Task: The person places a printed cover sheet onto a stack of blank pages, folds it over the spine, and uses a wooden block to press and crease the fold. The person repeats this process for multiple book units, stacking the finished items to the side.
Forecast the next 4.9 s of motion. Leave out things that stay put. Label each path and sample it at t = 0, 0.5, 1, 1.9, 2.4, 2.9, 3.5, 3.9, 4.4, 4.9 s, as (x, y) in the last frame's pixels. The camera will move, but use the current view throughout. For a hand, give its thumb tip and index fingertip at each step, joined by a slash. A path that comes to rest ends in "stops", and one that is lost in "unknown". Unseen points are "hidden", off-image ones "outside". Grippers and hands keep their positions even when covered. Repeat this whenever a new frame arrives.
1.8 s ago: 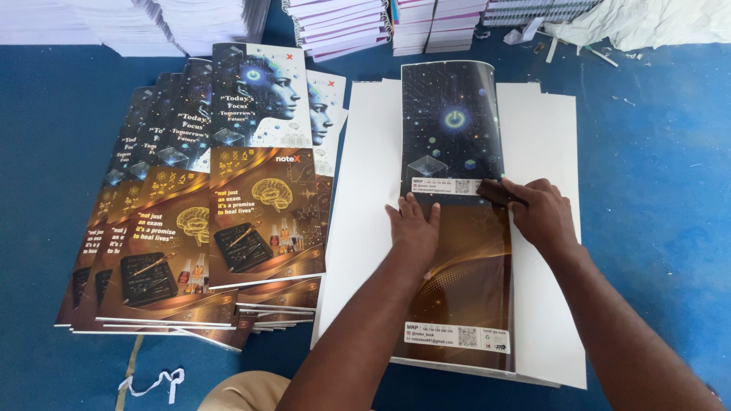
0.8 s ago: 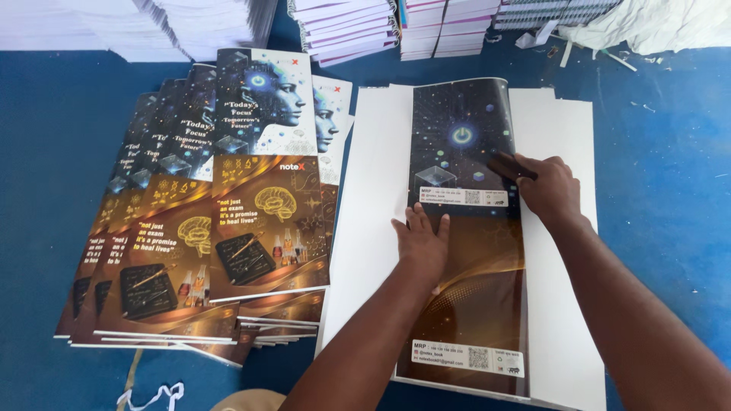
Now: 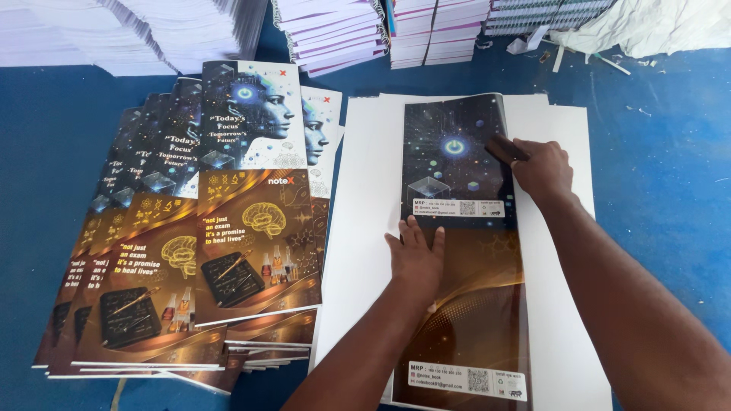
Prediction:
dark wooden block: (506, 151) (506, 133) (507, 117) (502, 111) (494, 137) (495, 154) (500, 173) (499, 181) (501, 194) (503, 210)
right hand: (517, 166)/(515, 144) (515, 149)/(516, 127) (514, 132)/(520, 109) (510, 125)/(512, 103) (512, 144)/(500, 133) (513, 157)/(502, 143) (523, 181)/(509, 164) (519, 188)/(509, 167) (521, 203)/(509, 181) (528, 218)/(511, 197)

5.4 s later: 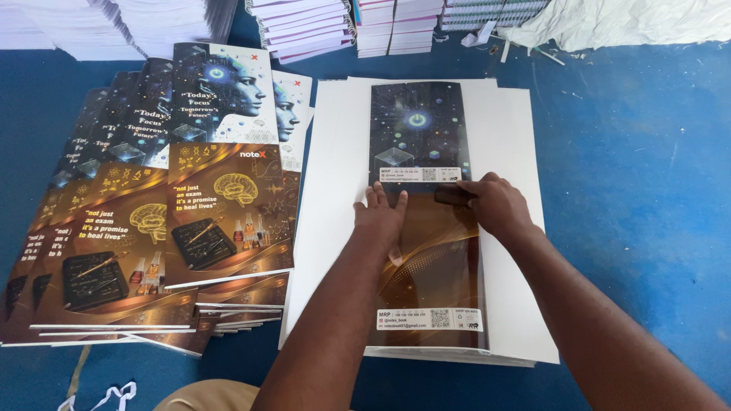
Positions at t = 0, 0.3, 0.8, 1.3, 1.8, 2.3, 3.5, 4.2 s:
dark wooden block: (455, 195) (457, 203) (461, 220) (463, 236) (464, 250) (465, 262) (470, 303) (477, 321)
right hand: (474, 198)/(462, 183) (477, 207)/(462, 189) (478, 223)/(464, 205) (480, 238)/(466, 221) (481, 248)/(466, 234) (484, 260)/(467, 247) (482, 296)/(464, 287) (488, 312)/(470, 304)

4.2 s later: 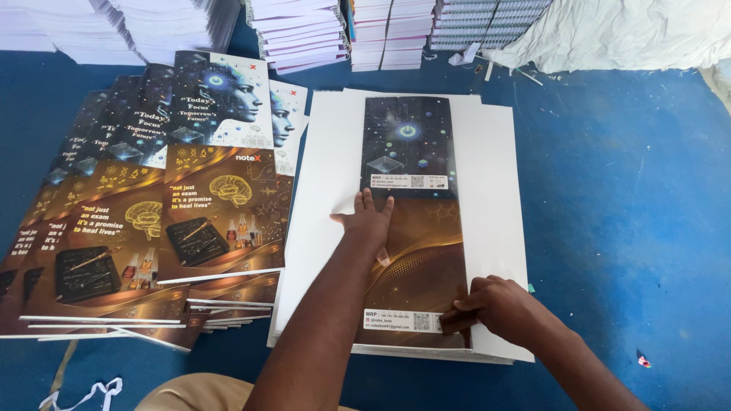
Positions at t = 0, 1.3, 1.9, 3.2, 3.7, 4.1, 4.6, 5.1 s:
dark wooden block: (459, 320) (474, 315) (514, 270) (557, 248) (558, 251) (576, 246) stops
left hand: (383, 268)/(391, 195) (384, 262)/(391, 205) (385, 232)/(392, 208) (386, 239)/(394, 205) (387, 242)/(394, 206) (387, 241)/(394, 207) (388, 244)/(394, 207) (392, 249)/(393, 215)
right hand: (470, 311)/(454, 303) (487, 315)/(472, 306) (485, 257)/(482, 244) (548, 250)/(550, 228) (540, 236)/(549, 223) (492, 229)/(496, 214) (462, 251)/(468, 230) (461, 245)/(471, 229)

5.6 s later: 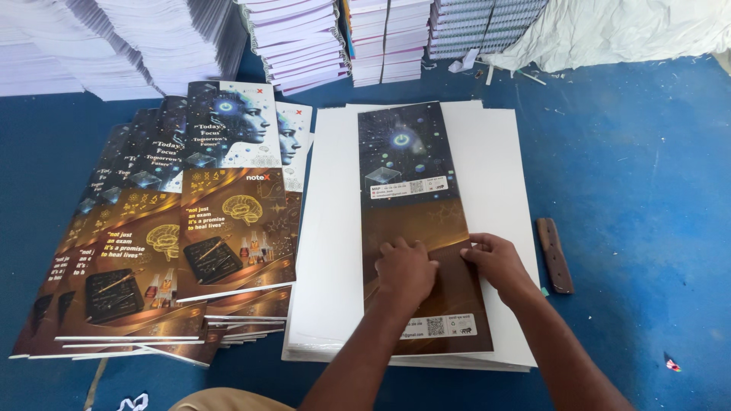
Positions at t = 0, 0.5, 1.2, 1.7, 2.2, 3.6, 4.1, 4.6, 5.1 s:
printed cover sheet with pages: (417, 217) (411, 216) (392, 209) (349, 181) (303, 186) (186, 201) stops
left hand: (439, 265)/(415, 246) (479, 284)/(416, 226) (428, 258)/(409, 228) (341, 255)/(337, 193) (272, 246)/(260, 178) (159, 264)/(141, 237) (175, 249)/(151, 251) (192, 251)/(171, 224) (274, 239)/(261, 215)
right hand: (463, 249)/(465, 239) (472, 219)/(456, 236) (454, 246)/(457, 249) (451, 253)/(454, 249) stops

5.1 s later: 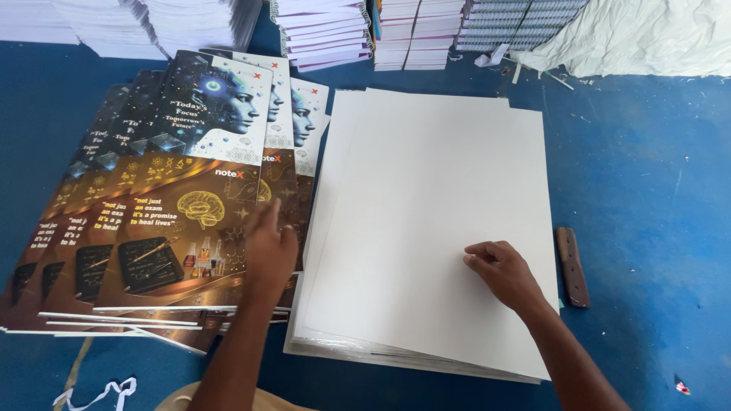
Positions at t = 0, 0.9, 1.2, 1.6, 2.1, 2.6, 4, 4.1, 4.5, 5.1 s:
printed cover sheet with pages: (431, 226) (431, 226) (431, 226) (439, 226) (446, 221) (457, 219) (454, 219) (454, 220) (448, 221) (472, 223)
left hand: (286, 228)/(274, 201) (363, 262)/(350, 239) (364, 263)/(350, 239) (363, 264)/(350, 241) (359, 261)/(346, 236) (369, 263)/(353, 236) (395, 275)/(381, 244) (397, 276)/(382, 244) (399, 278)/(386, 247) (404, 281)/(390, 246)
right hand: (468, 259)/(470, 254) (493, 257)/(494, 249) (527, 264)/(542, 248) (528, 269)/(555, 277) (554, 247)/(570, 244) (586, 237)/(599, 225) (605, 203)/(592, 185) (595, 208)/(587, 188) (554, 204)/(549, 182) (493, 220)/(523, 182)

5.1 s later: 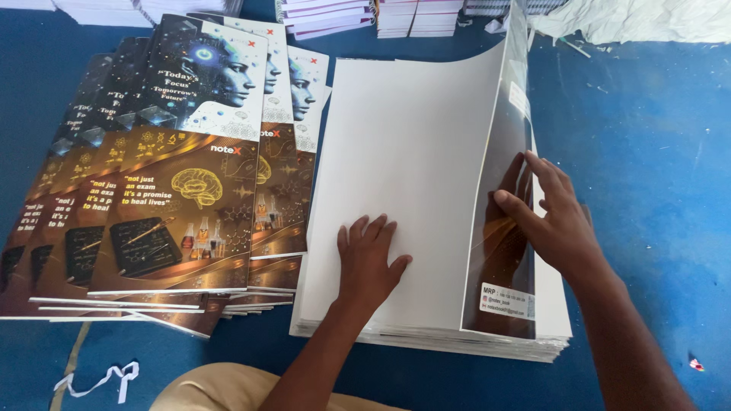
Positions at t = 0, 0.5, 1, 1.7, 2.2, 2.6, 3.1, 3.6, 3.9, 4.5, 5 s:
printed cover sheet with pages: (480, 198) (481, 191) (469, 185) (449, 179) (448, 182) (447, 187) (442, 188) stops
left hand: (406, 260)/(392, 225) (398, 218)/(387, 201) (400, 193)/(393, 210) (408, 203)/(400, 216) (403, 201)/(384, 197) (400, 209)/(376, 200) (394, 216)/(379, 204) (390, 215)/(381, 204) stops
right hand: (500, 196)/(531, 156) (473, 202)/(503, 157) (443, 212)/(475, 167) (436, 205)/(456, 169) (462, 185)/(486, 152) (456, 189)/(480, 155) (444, 193)/(470, 158) (441, 194)/(467, 158) stops

